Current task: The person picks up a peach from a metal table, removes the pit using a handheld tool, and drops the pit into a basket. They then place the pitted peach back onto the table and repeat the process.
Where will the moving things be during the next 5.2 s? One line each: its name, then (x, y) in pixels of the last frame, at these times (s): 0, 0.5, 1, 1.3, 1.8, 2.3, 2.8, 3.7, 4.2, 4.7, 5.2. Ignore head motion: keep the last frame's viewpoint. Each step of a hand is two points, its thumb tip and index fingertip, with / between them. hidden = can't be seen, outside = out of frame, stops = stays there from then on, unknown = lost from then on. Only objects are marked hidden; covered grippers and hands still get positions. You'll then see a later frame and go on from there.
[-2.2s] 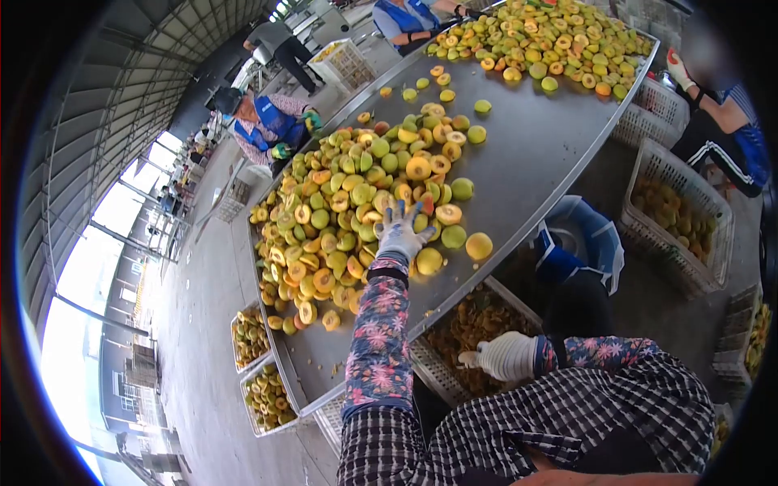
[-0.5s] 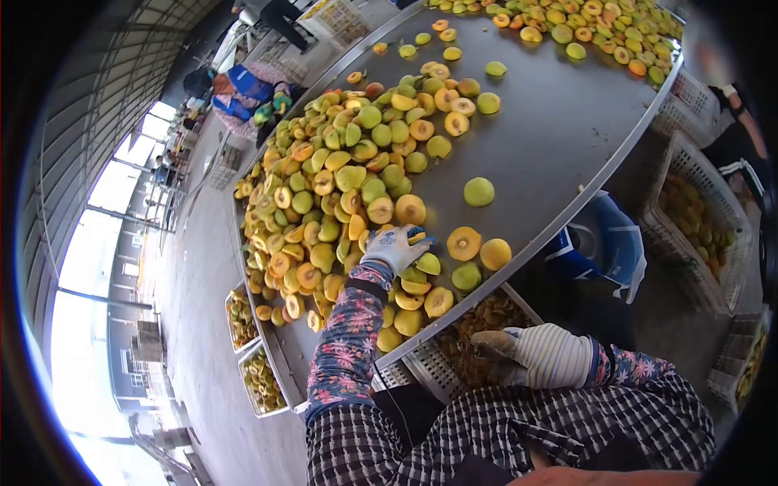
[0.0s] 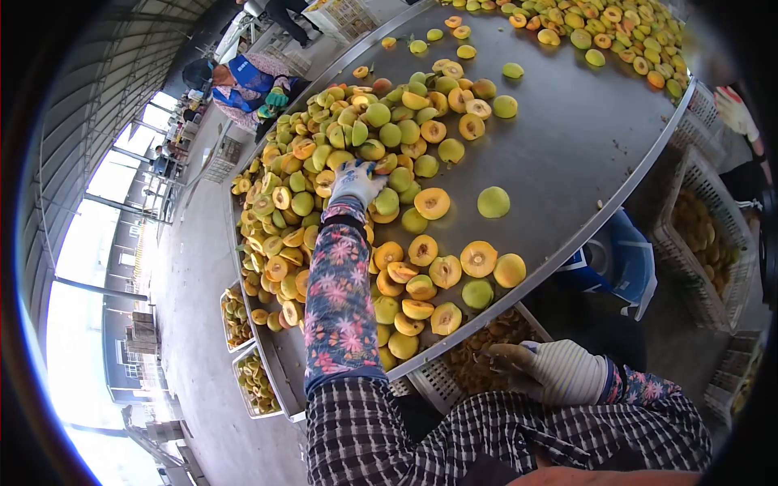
metal pitting tool: (486, 362) (487, 374) (461, 383) (401, 410) (410, 412) (420, 402) (427, 409) (428, 416) (412, 442) (438, 415) (459, 404)
yellow-orange peach half: hidden hidden (347, 341) (390, 390) (386, 420) (399, 406) (410, 409) (410, 418) (398, 446) (420, 420) (437, 411)
left hand: (385, 175)/(369, 159) (395, 248)/(386, 231) (321, 337)/(335, 319) (344, 384)/(378, 360) (346, 420)/(375, 392) (376, 411)/(393, 384) (374, 400)/(398, 391) (377, 400)/(414, 398) (385, 419)/(413, 429) (382, 397)/(421, 400) (400, 387)/(438, 391)
right hand: (516, 386)/(495, 349) (507, 391)/(481, 359) (464, 401)/(453, 374) (422, 427)/(415, 407) (420, 424)/(416, 415) (435, 419)/(426, 407) (441, 422)/(440, 411) (435, 430)/(432, 421) (421, 458)/(420, 448) (450, 409)/(438, 415) (459, 401)/(456, 404)

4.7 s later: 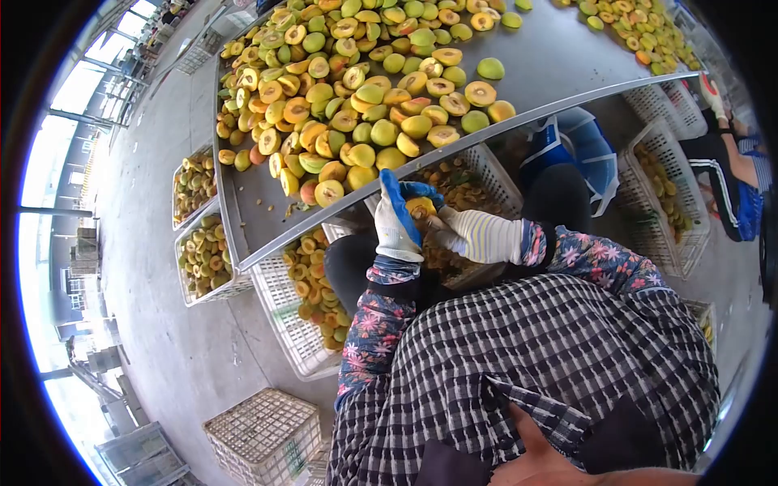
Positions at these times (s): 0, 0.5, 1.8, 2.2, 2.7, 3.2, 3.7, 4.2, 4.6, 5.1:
metal pitting tool: (432, 221) (451, 217) (484, 221) (474, 207) (466, 203) (450, 186) (447, 199) (441, 203) stops
yellow-orange peach half: (419, 211) (437, 205) hidden hidden hidden hidden hidden hidden hidden hidden
orange peach half: hidden hidden hidden hidden (344, 150) (411, 184) (400, 192) (422, 195) (428, 203) (426, 196)
left hand: (386, 171)/(421, 189) (406, 164)/(439, 184) (283, 212)/(286, 215) (378, 160)/(361, 129) (343, 152)/(339, 132) (380, 166)/(409, 158) (357, 173)/(399, 161) (391, 177)/(421, 167) (395, 174)/(429, 179) (389, 166)/(435, 178)
right hand: (445, 215)/(433, 221) (453, 211)/(446, 220) (496, 240)/(487, 217) (494, 226)/(478, 195) (485, 223)/(461, 192) (467, 213)/(455, 171) (463, 218)/(454, 170) (454, 220)/(454, 200) (460, 214)/(460, 205) (453, 220)/(450, 214)

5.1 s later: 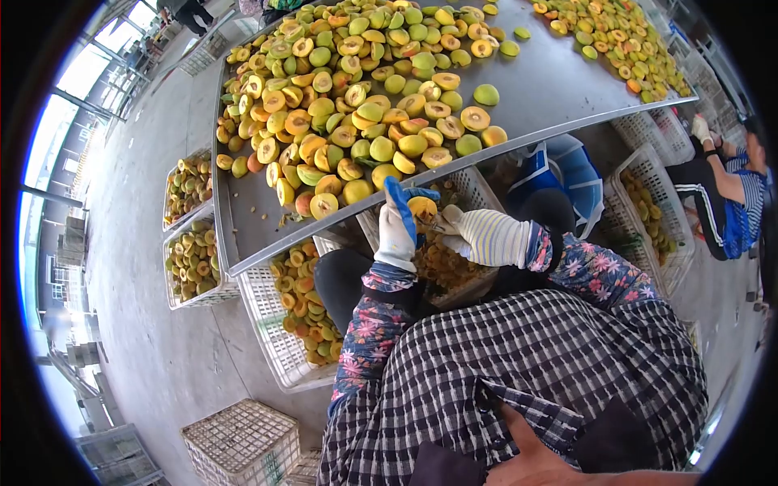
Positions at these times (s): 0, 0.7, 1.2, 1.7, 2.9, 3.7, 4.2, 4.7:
metal pitting tool: (438, 224) (428, 226) (426, 230) (440, 234) (435, 196) (426, 215) (423, 218) (421, 225)
orange peach half: (422, 211) (415, 213) (415, 216) (393, 216) hidden hidden hidden hidden
pale yellow-green peach half: (323, 205) (323, 205) (323, 205) (323, 205) (339, 182) (414, 202) (413, 209) (411, 213)
left hand: (388, 181)/(431, 195) (371, 193)/(415, 195) (388, 179)/(418, 200) (364, 184)/(383, 195) (312, 168)/(336, 158) (371, 183)/(412, 181) (380, 179)/(408, 185) (376, 177)/(412, 189)
right hand: (445, 237)/(443, 231) (430, 246)/(425, 235) (431, 245)/(427, 241) (447, 245)/(451, 258) (451, 225)/(444, 195) (431, 235)/(430, 230) (432, 229)/(428, 239) (426, 242)/(415, 234)

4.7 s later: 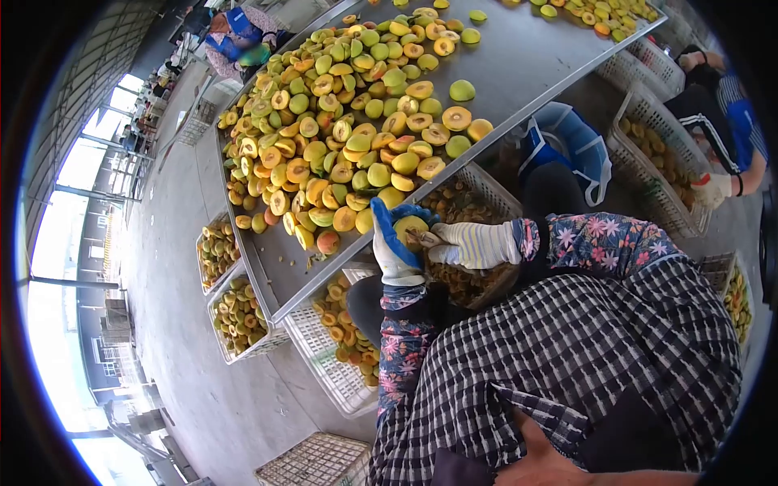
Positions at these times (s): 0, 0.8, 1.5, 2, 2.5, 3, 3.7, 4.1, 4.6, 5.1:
metal pitting tool: (425, 238) (424, 244) (433, 239) (435, 241) (431, 237) (432, 237) (435, 238) (437, 241) stops
pale yellow-green peach half: (411, 231) (414, 235) (421, 231) (425, 231) (418, 229) (423, 225) (425, 229) stops
left hand: (371, 207)/(407, 208) (372, 213)/(407, 215) (388, 209)/(418, 211) (392, 205)/(420, 210) (374, 216)/(415, 211) (386, 218)/(412, 210) (387, 211)/(422, 211) (388, 212)/(422, 213) (383, 210)/(423, 207) (388, 210)/(415, 210)
right hand: (434, 253)/(423, 248) (429, 261)/(421, 252) (435, 256)/(436, 252) (436, 258)/(440, 247) (435, 258)/(437, 244) (431, 253)/(439, 254) (435, 252)/(425, 244) (439, 259)/(438, 258) (444, 254)/(444, 236) (445, 257)/(444, 252)

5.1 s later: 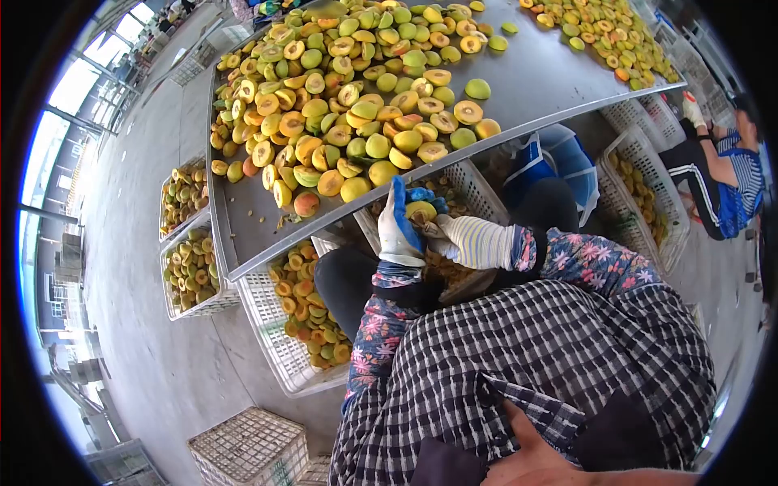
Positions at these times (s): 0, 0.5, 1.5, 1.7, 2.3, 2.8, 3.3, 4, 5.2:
metal pitting tool: (429, 227) (430, 231) (432, 233) (431, 231) (433, 238) (431, 230) (438, 208) (449, 189) (409, 194)
red-blushed peach half: (306, 204) (306, 204) (306, 204) (306, 204) (306, 204) (306, 204) (306, 204) (306, 204) (388, 192)
left hand: (388, 180)/(416, 187) (398, 181)/(417, 198) (397, 183)/(429, 198) (395, 183)/(430, 199) (407, 182)/(434, 203) (393, 187)/(422, 195) (382, 189)/(416, 184) (277, 239)/(270, 236) (352, 178)/(376, 160)
right hand: (431, 242)/(430, 237) (435, 250)/(434, 240) (436, 252)/(440, 240) (433, 248)/(431, 239) (434, 256)/(435, 245) (429, 246)/(425, 236) (442, 231)/(434, 227) (455, 218)/(451, 208) (415, 215)/(423, 199)

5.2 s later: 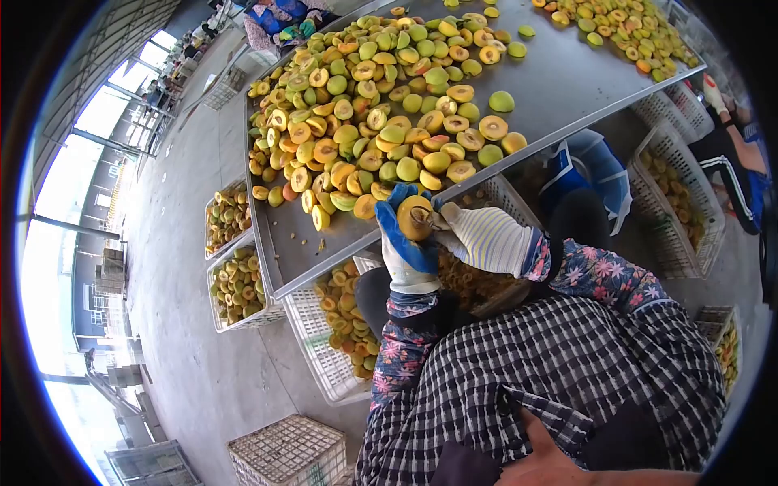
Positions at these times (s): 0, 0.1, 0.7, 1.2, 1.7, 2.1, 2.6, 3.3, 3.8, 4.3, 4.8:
metal pitting tool: (434, 219) (436, 222) (444, 230) (441, 245) (439, 249) (451, 241) (489, 227) (477, 234) (476, 240) (464, 253) (471, 254)
red-blushed peach half: (415, 217) (418, 218) (426, 225) (431, 231) (437, 226) (451, 221) (432, 233) hidden hidden hidden hidden
left hand: (378, 208)/(401, 188) (389, 209)/(407, 192) (412, 209)/(412, 196) (393, 207)/(428, 211) (400, 198)/(437, 210) (410, 195)/(448, 203) (386, 213)/(422, 209) (370, 208)/(353, 195) (372, 210)/(352, 208) (362, 208)/(347, 207) (368, 212)/(356, 209)
right hand: (441, 239)/(448, 223) (448, 241)/(454, 224) (455, 246)/(454, 238) (445, 257)/(445, 260) (439, 254)/(446, 262) (453, 248)/(465, 265) (493, 246)/(487, 241) (483, 252)/(482, 247) (478, 257)/(477, 251) (468, 271)/(472, 263) (473, 272)/(478, 264)

